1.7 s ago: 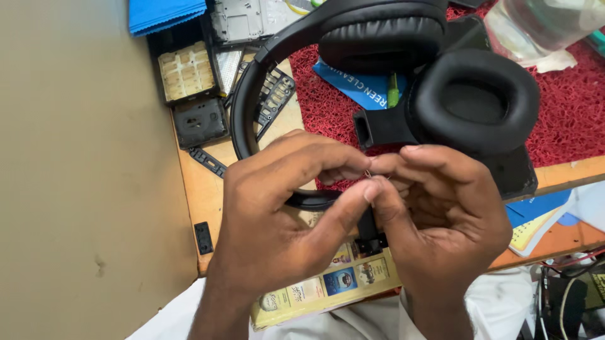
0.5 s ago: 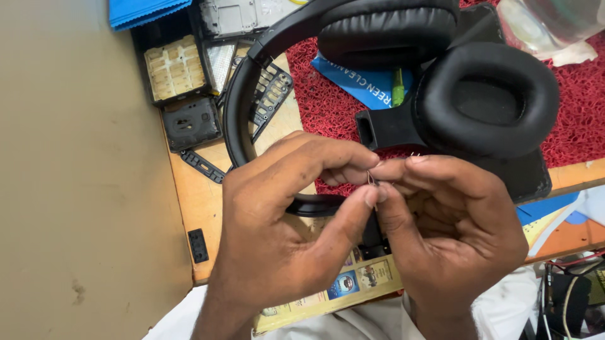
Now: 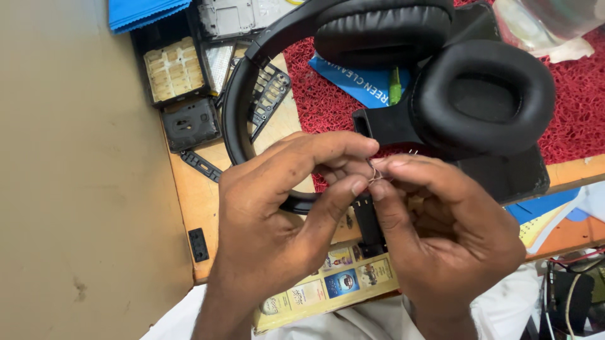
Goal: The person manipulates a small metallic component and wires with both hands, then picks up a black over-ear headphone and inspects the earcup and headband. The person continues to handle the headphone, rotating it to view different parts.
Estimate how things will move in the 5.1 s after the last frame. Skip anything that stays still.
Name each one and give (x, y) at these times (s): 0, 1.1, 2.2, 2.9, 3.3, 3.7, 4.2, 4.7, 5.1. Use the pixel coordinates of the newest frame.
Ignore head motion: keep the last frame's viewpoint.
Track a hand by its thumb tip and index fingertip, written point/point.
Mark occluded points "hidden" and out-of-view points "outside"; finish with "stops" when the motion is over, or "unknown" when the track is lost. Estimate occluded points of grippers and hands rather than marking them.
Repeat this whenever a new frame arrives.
thin headphone wires with metal ends: (374, 175) (383, 177) (387, 185) (374, 179) (373, 179) (377, 184) (381, 184) (385, 178) (388, 176)
left hand: (370, 179)/(368, 138) (376, 177)/(380, 148) (381, 190)/(375, 158) (364, 192)/(369, 157) (366, 192)/(369, 162) (363, 190)/(371, 160) (376, 185)/(376, 168) (381, 193)/(375, 169) (380, 187)/(373, 177)
right hand: (382, 178)/(402, 159) (395, 183)/(400, 172) (398, 200)/(409, 187) (383, 186)/(396, 172) (388, 188)/(405, 170) (380, 193)/(399, 174) (391, 192)/(398, 173) (389, 184)/(402, 173) (390, 179)/(392, 187)

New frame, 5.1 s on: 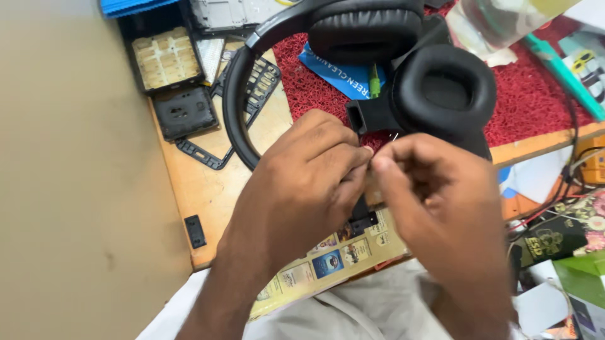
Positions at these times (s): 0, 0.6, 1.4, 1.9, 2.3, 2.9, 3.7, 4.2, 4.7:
right hand: (373, 161)/(375, 168) (399, 176)/(389, 150) (411, 155)/(415, 149) (375, 170)/(381, 160) (397, 149)/(387, 161) (384, 162)/(389, 150) (381, 161)/(384, 147) (381, 162)/(385, 151) (386, 161)/(379, 154)

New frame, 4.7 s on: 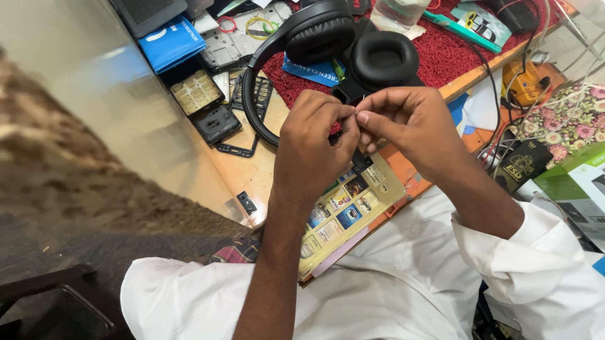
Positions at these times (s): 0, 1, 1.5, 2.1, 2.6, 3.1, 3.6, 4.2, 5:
right hand: (363, 117)/(357, 115) (360, 116)/(360, 111) (361, 116)/(362, 114) (359, 115)/(361, 116) (360, 116)/(361, 116) (360, 115)/(362, 117) (362, 125)/(360, 109) (366, 116)/(371, 125) (371, 122)/(370, 118)

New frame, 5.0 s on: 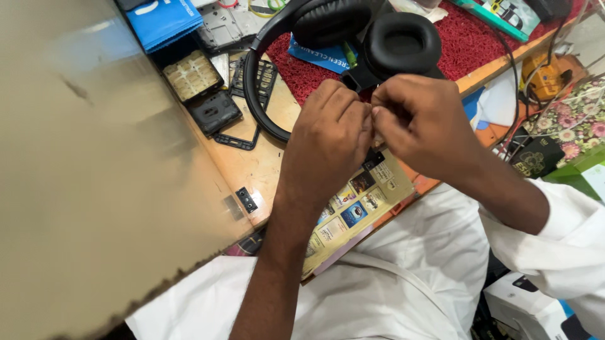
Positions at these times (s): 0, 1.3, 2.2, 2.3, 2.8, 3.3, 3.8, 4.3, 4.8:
thin headphone wires with metal ends: (372, 106) (371, 103) (373, 108) (373, 107) (374, 102) (363, 105) (351, 111) (346, 115) (354, 113)
left hand: (370, 118)/(364, 114) (370, 120)/(365, 114) (373, 118)/(366, 115) (372, 122)/(365, 117) (369, 117)/(367, 108) (357, 111)/(355, 99) (345, 112)/(345, 103) (337, 114)/(339, 104) (353, 120)/(350, 99)
right hand: (383, 115)/(383, 110) (379, 116)/(375, 115) (377, 110)/(380, 107) (378, 104)/(383, 110) (391, 115)/(391, 100) (367, 108)/(367, 99) (357, 117)/(359, 109) (359, 123)/(356, 110) (364, 123)/(361, 111)

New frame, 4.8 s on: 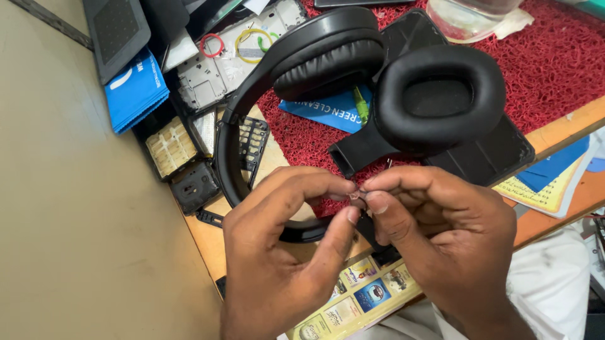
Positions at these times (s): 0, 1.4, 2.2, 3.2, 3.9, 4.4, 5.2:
thin headphone wires with metal ends: (358, 195) (362, 198) (352, 195) (349, 198) (349, 198) (351, 192) (372, 192)
left hand: (350, 212)/(344, 188) (354, 208)/(348, 193) (340, 196)/(346, 187) (344, 199)/(330, 181) (346, 196)/(335, 189) (350, 197)/(341, 180) (369, 200)/(360, 190)
right hand: (377, 201)/(374, 182) (367, 207)/(364, 190) (365, 192)/(360, 184) (365, 201)/(362, 190) (361, 202)/(363, 187) (364, 200)/(365, 185) (383, 216)/(398, 177)

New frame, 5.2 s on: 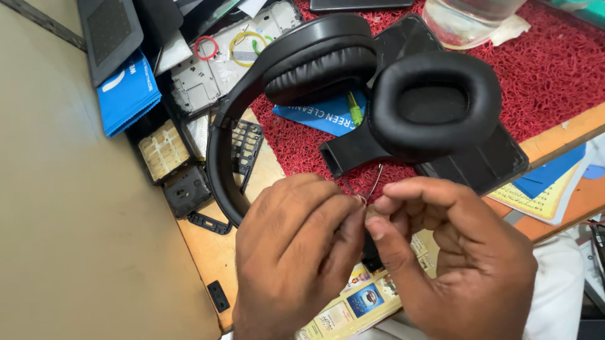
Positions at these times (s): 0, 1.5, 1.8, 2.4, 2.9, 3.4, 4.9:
thin headphone wires with metal ends: (365, 199) (357, 201) (351, 201) (354, 205) (357, 209) (359, 209) (357, 185)
left hand: (361, 207)/(352, 197) (357, 213)/(341, 201) (350, 207)/(340, 203) (343, 220)/(340, 207) (348, 217)/(343, 210) (355, 217)/(348, 210) (361, 208)/(345, 183)
right hand: (376, 223)/(392, 184) (368, 205)/(366, 181) (362, 203)/(359, 191) (362, 211)/(367, 208) (361, 212)/(368, 209) (363, 216)/(368, 210) (367, 189)/(365, 172)

